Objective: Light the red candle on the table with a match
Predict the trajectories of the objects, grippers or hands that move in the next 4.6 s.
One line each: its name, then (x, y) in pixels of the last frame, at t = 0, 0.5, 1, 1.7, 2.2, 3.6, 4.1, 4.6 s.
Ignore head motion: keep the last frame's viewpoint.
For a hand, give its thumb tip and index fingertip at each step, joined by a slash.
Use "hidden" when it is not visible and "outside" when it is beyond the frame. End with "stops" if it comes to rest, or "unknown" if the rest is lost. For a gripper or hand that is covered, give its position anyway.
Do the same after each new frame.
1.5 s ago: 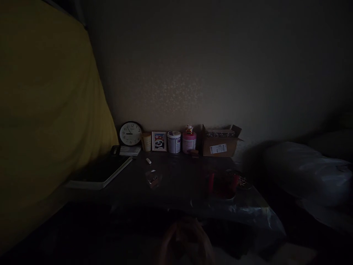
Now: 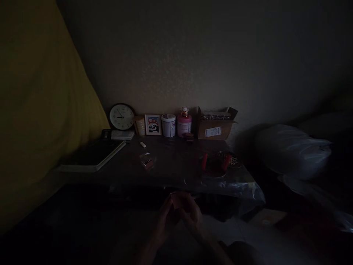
small matchbox: (176, 201) (176, 209) (177, 212) (177, 217) (175, 219) (175, 224) stops
left hand: (171, 198)/(179, 195) (171, 200)/(178, 199) (175, 203)/(181, 202) (175, 204)/(182, 206) (174, 208)/(181, 210) unknown
right hand: (178, 205)/(175, 195) (185, 199)/(182, 197) (182, 201)/(182, 204) (184, 206)/(180, 206) (185, 211)/(181, 212) (185, 221)/(179, 216) (186, 221)/(183, 225) (189, 221)/(184, 221)

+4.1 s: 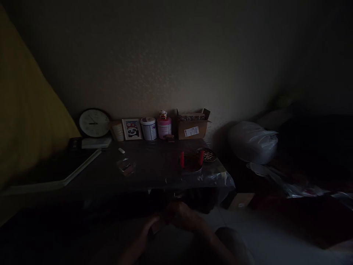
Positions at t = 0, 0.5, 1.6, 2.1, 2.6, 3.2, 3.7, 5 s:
small matchbox: (158, 225) (157, 223) (152, 217) (152, 216) (154, 215) (160, 206) (160, 208) (161, 192)
wooden match: hidden hidden (163, 205) (157, 215) (165, 204) (173, 192) hidden hidden
right hand: (168, 217)/(166, 222) (170, 216)/(166, 217) (168, 205)/(167, 204) (159, 217)/(158, 216) (159, 217)/(158, 219) (171, 195)/(172, 196) unknown

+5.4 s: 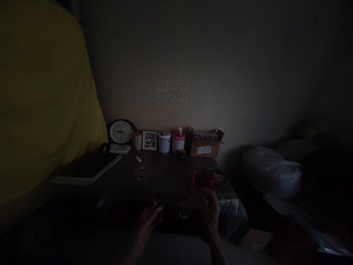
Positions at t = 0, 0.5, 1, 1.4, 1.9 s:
small matchbox: (158, 208) (170, 209) (170, 210) (155, 215) (149, 217)
wooden match: hidden hidden (191, 201) (201, 189) (203, 184)
left hand: (156, 210)/(158, 206) (171, 207)/(174, 200) (170, 204)/(171, 201) (153, 212)/(155, 211) (147, 219)/(150, 214)
right hand: (201, 193)/(200, 192) (187, 203)/(184, 203) (192, 201)/(189, 201) (205, 192)/(203, 193) (208, 187)/(206, 188)

